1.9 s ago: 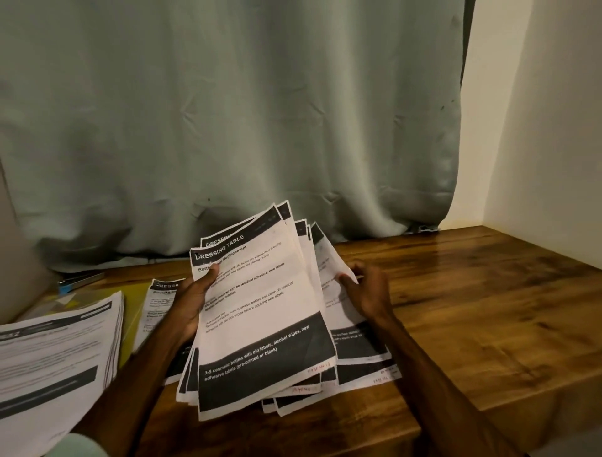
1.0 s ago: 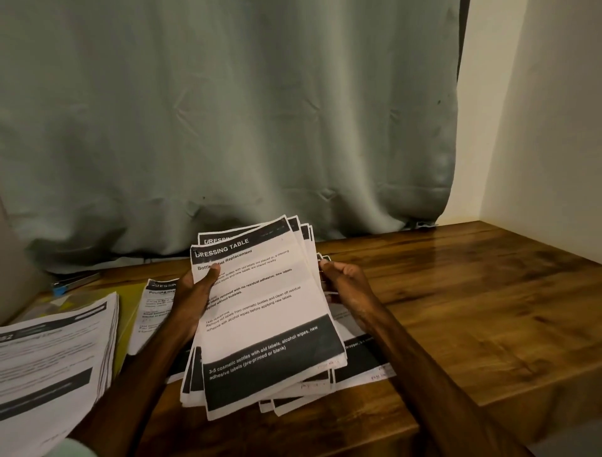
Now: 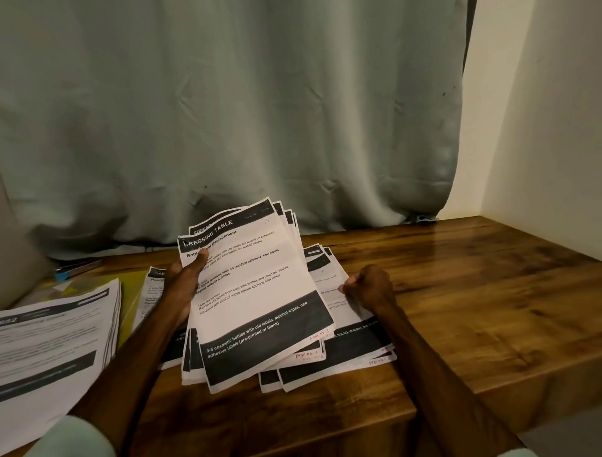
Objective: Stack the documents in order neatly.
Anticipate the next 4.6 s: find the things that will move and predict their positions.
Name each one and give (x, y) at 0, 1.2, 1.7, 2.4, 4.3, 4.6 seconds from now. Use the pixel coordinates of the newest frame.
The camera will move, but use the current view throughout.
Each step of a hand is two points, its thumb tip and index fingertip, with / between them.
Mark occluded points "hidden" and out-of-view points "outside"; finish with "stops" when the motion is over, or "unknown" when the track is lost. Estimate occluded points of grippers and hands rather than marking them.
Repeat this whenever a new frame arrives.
bundle of printed sheets: (254, 294) (262, 308) (264, 308) (261, 307) (273, 314) (266, 314)
printed serum transfer sheet: (339, 311) (344, 303) (343, 283) (339, 286) hidden (326, 289)
left hand: (209, 251)/(207, 256) (222, 257)/(222, 259) (222, 256)/(223, 255) (221, 260)/(218, 260) (226, 265)/(224, 263) (222, 268)/(221, 267)
right hand: (340, 288)/(349, 288) (339, 289)/(357, 285) (362, 259)/(362, 264) (359, 264)/(360, 276) unknown

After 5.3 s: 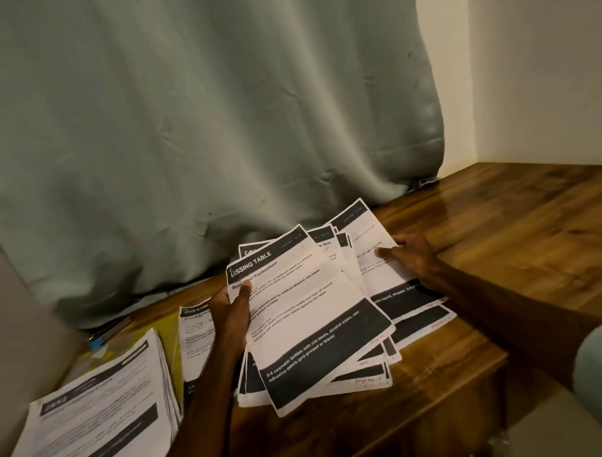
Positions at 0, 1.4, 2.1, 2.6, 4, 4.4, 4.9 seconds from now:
bundle of printed sheets: (303, 318) (302, 305) (296, 307) (287, 312) (295, 310) (299, 322) (301, 315)
printed serum transfer sheet: (376, 261) (430, 189) (420, 194) (411, 195) (418, 236) (443, 241) (463, 214)
left hand: (249, 284)/(248, 284) (243, 277)/(240, 276) (244, 283)/(250, 278) (239, 285)/(250, 273) (245, 283)/(262, 272) (261, 286)/(256, 284) (256, 286)/(246, 284)
right hand: (377, 253)/(379, 245) (451, 209)/(472, 205) (440, 209)/(455, 203) (427, 208)/(440, 201) (429, 222)/(428, 218) (428, 234)/(429, 208) (352, 235)/(350, 245)

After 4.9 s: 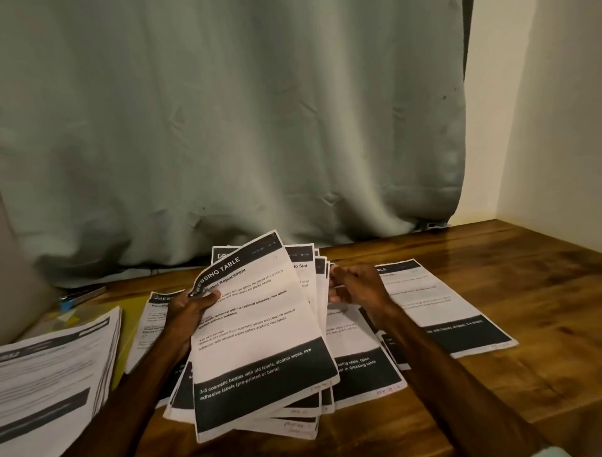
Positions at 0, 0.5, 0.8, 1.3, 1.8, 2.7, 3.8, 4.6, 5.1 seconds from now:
bundle of printed sheets: (261, 335) (269, 333) (270, 333) (266, 333) (264, 347) (266, 349) (264, 343) (258, 340) (256, 346)
printed serum transfer sheet: (428, 306) (428, 306) (428, 306) (428, 306) (428, 306) (428, 306) (428, 306) (406, 299) (404, 213)
right hand: (331, 270)/(326, 279) (328, 282)/(333, 280) (330, 273)/(339, 277) (291, 310)/(297, 279) (285, 325)/(271, 285) (290, 309)/(286, 290) (343, 261)/(328, 267) (424, 284)/(439, 268) (426, 224)/(438, 226)

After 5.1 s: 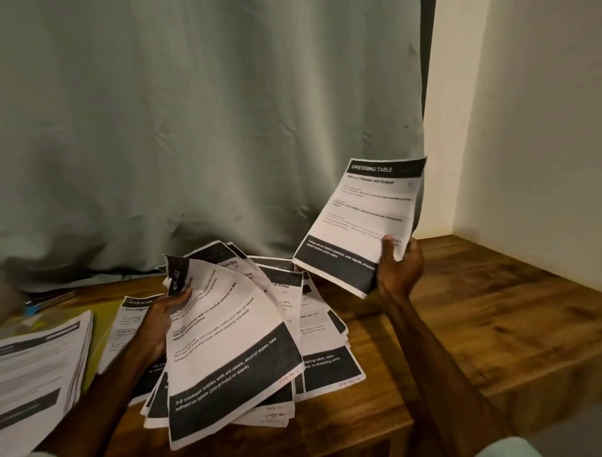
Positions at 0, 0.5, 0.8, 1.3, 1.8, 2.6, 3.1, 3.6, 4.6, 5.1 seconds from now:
bundle of printed sheets: (230, 347) (227, 345) (231, 332) (235, 323) (212, 318) (228, 314) (227, 315) (223, 316) (266, 323) (260, 322)
printed serum transfer sheet: (364, 224) (275, 274) hidden hidden hidden hidden hidden hidden hidden hidden
printed jewelry storage sheet: (322, 344) (322, 344) (322, 344) (322, 344) (322, 344) (301, 342) (307, 327) (341, 280) hidden hidden
left hand: (194, 294)/(203, 291) (197, 292)/(206, 290) (195, 290)/(203, 287) (195, 292)/(189, 285) (174, 284)/(189, 277) (200, 303)/(203, 288) (199, 303)/(201, 288) (193, 302)/(200, 286) (235, 299)/(229, 286) (224, 303)/(220, 288)
right hand: (386, 235)/(396, 237) (283, 290)/(287, 278) (272, 293)/(274, 294) (289, 280)/(281, 299) (244, 295)/(254, 281) (305, 322)/(325, 310) (321, 305)/(333, 305) (388, 266)/(394, 258) (303, 282)/(300, 282) (310, 280)/(308, 279)

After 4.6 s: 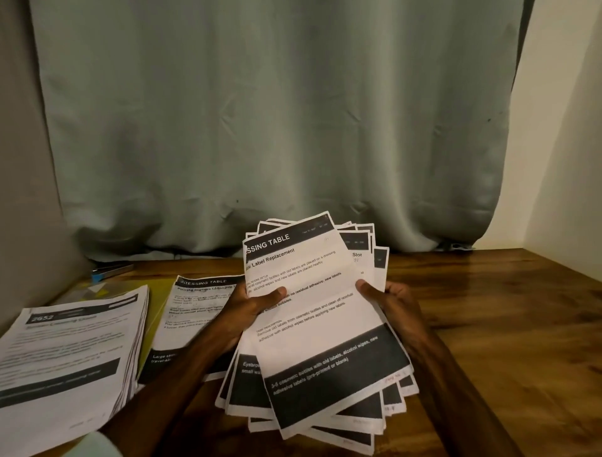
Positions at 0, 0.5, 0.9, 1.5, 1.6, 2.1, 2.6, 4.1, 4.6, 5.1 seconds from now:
bundle of printed sheets: (318, 322) (311, 320) (305, 322) (302, 323) (303, 325) (304, 327) (302, 329) (296, 325) (291, 323) (294, 335)
left hand: (289, 294)/(281, 278) (274, 296)/(271, 279) (272, 299)/(268, 283) (270, 303)/(267, 288) (270, 304)/(266, 288) (273, 301)/(267, 284) (273, 299)/(267, 282) (269, 298)/(259, 286) (266, 298)/(258, 288) (268, 299)/(259, 291)
right hand: (361, 284)/(357, 284) (368, 283)/(364, 281) (372, 276)/(369, 285) (386, 271)/(377, 295) (391, 276)/(384, 302) (356, 279)/(367, 266) (350, 288)/(369, 274) (333, 304)/(344, 284) (326, 302)/(354, 253) (317, 329)/(312, 301)

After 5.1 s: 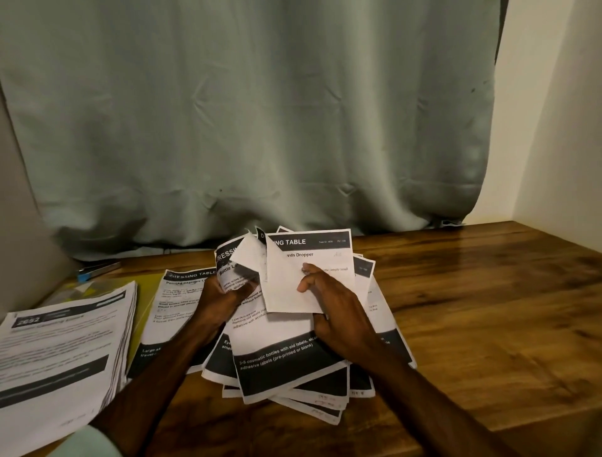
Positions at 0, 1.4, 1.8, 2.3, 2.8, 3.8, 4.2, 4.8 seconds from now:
bundle of printed sheets: (284, 320) (277, 333) (279, 333) (280, 335) (278, 335) (268, 315) (270, 318) (269, 320)
printed sheet titled Multi-Room: hidden hidden hidden hidden hidden (356, 287) (352, 269) (362, 265)
printed serum transfer sheet: (315, 264) (313, 273) (315, 275) (313, 272) (312, 271) (312, 218) (308, 219) (307, 221)
left hand: (257, 287)/(248, 279) (261, 291)/(248, 245) (259, 290)/(249, 263) (261, 288)/(248, 264) (262, 286)/(251, 276) (246, 282)/(239, 271) stops
right hand: (306, 313)/(299, 285) (315, 327)/(301, 324) (311, 329)/(297, 327) (314, 330)/(302, 326) (310, 332)/(301, 323) (366, 259)/(359, 274) (362, 277)/(355, 272) (389, 268)/(382, 264)

